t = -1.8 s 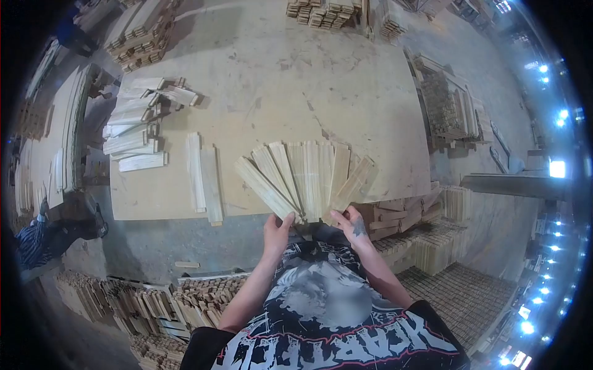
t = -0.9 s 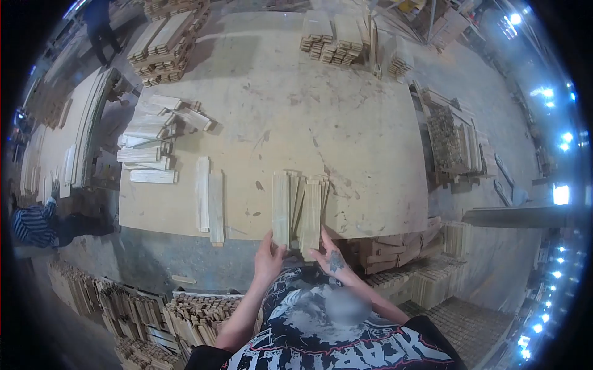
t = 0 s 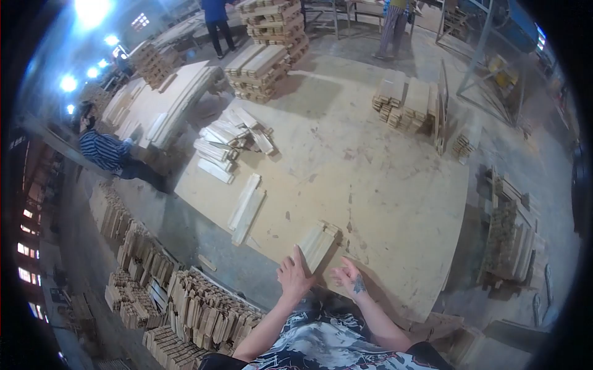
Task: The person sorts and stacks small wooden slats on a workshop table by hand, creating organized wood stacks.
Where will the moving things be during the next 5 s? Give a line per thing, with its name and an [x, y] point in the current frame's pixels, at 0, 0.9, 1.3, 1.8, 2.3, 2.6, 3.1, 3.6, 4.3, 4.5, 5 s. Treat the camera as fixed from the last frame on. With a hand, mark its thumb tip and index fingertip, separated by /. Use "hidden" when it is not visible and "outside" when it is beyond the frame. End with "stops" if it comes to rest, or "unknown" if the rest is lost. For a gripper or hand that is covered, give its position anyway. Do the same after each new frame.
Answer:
bundle of pale wooden slats: [317, 246] [261, 259] [194, 232] [208, 198] [213, 150] [214, 92] [261, 49] [263, 49] [270, 47] [263, 45] [263, 45]
left hand: [313, 278]/[293, 247] [249, 288]/[251, 255] [159, 237]/[190, 225] [180, 210]/[199, 199] [194, 170]/[210, 138] [196, 112]/[212, 82] [245, 57]/[261, 37] [247, 57]/[265, 38] [251, 55]/[271, 35] [253, 53]/[264, 31] [233, 77]/[235, 55]
right hand: [336, 270]/[341, 259] [250, 263]/[266, 247] [171, 249]/[183, 218] [184, 216]/[200, 193] [192, 154]/[220, 142] [232, 160]/[253, 153] [247, 180]/[262, 177] [248, 181]/[262, 177] [249, 185]/[261, 180] [249, 184]/[261, 179] [250, 180]/[261, 177]

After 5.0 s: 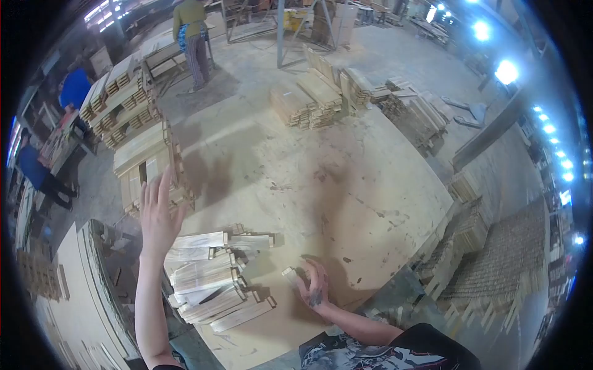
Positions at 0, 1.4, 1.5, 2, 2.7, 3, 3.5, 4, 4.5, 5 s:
bundle of chalk-marked wooden slats: [291, 98] [278, 103] [278, 102] [278, 101] [281, 113] [305, 143] [309, 149] [313, 155] [317, 161] [316, 182]
stack of tan wooden slats: [293, 115] [287, 118] [287, 116] [286, 112] [288, 126] [316, 156] [321, 161] [328, 166] [334, 171] [334, 171]
left hand: [180, 203]/[167, 167] [299, 135]/[278, 120] [298, 134]/[277, 120] [296, 127]/[275, 120] [297, 140]/[275, 134] [324, 176]/[300, 170] [361, 192]/[337, 186] unknown
right hand: [298, 278]/[305, 264] [354, 181]/[354, 168] [355, 180]/[355, 168] [354, 181]/[353, 170] [357, 179]/[355, 169] [358, 180]/[358, 170] [425, 250]/[424, 243] unknown

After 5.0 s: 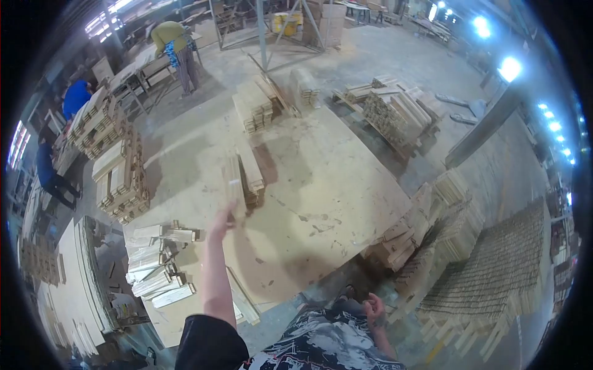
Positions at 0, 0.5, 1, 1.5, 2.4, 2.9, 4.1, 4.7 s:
bundle of chalk-marked wooden slats: [233, 185] [286, 251] [337, 227] [337, 223] [329, 225] [330, 229] [315, 235] [325, 232]
left hand: [233, 202]/[235, 209] [293, 271]/[287, 267] [351, 243]/[341, 243] [344, 238]/[327, 243] [325, 249]/[314, 244] [348, 236]/[337, 224] [291, 272]/[280, 270] [329, 283]/[310, 263]
right hand: [367, 303]/[370, 294] [313, 254]/[307, 254] [350, 226]/[342, 227] [364, 226]/[358, 213] [367, 224]/[363, 213] [361, 236]/[356, 219] [361, 234]/[354, 217] [362, 251]/[352, 234]

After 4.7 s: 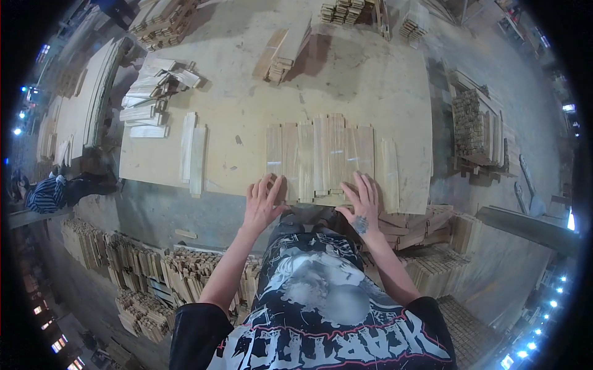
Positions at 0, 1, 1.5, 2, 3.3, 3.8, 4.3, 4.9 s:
left hand: [285, 211]/[281, 177] [265, 198]/[258, 190] [276, 187]/[274, 179] [315, 177]/[319, 162] [350, 176]/[350, 151] [322, 182]/[319, 156] [279, 180]/[269, 162] [275, 174]/[265, 159]
right hand: [339, 209]/[344, 185] [316, 181]/[320, 166] [300, 171]/[310, 152] [326, 199]/[335, 188] [363, 201]/[374, 187] [373, 196]/[377, 183] [361, 191]/[361, 177] [374, 179]/[384, 165]

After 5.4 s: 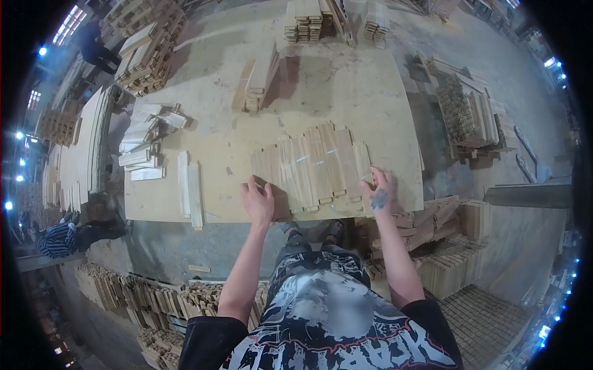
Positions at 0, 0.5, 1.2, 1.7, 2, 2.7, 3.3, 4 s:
bundle of chalk-marked wooden slats: [311, 168] [314, 194] [312, 190] [311, 188] [312, 186] [310, 185] [309, 189] [303, 199]
left hand: [266, 186]/[252, 177] [278, 225]/[263, 206] [300, 245]/[306, 212] [312, 230]/[313, 199] [280, 236]/[267, 204] [263, 221]/[248, 200] [261, 212]/[250, 202] [264, 241]/[269, 242]
right hand: [363, 184]/[373, 169] [358, 233]/[370, 209] [342, 238]/[336, 210] [335, 227]/[327, 208] [346, 231]/[345, 208] [372, 197]/[380, 183] [368, 201]/[370, 191] [366, 233]/[366, 227]

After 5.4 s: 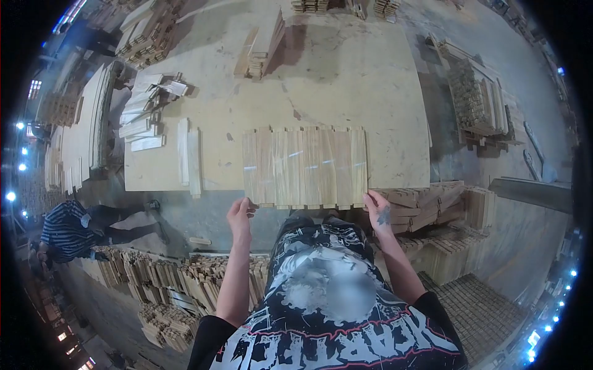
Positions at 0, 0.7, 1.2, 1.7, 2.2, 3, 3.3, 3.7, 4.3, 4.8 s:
bundle of chalk-marked wooden slats: [306, 167] [305, 167] [306, 167] [306, 167] [308, 166] [309, 165] [304, 167] [309, 163] [305, 176] [219, 200]
left hand: [246, 199]/[249, 199] [247, 197]/[250, 197] [249, 194]/[253, 197] [270, 192]/[274, 195] [288, 194]/[292, 194] [296, 198]/[294, 194] [299, 206]/[289, 194] [321, 198]/[292, 171] [311, 215]/[284, 178] [200, 231]/[205, 201]
right hand: [364, 195]/[364, 191] [363, 195]/[363, 191] [362, 197]/[362, 192] [341, 198]/[344, 196] [331, 191]/[326, 198] [312, 199]/[317, 203] [307, 207]/[315, 204] [336, 201]/[334, 201] [313, 190]/[303, 193] [210, 208]/[215, 184]

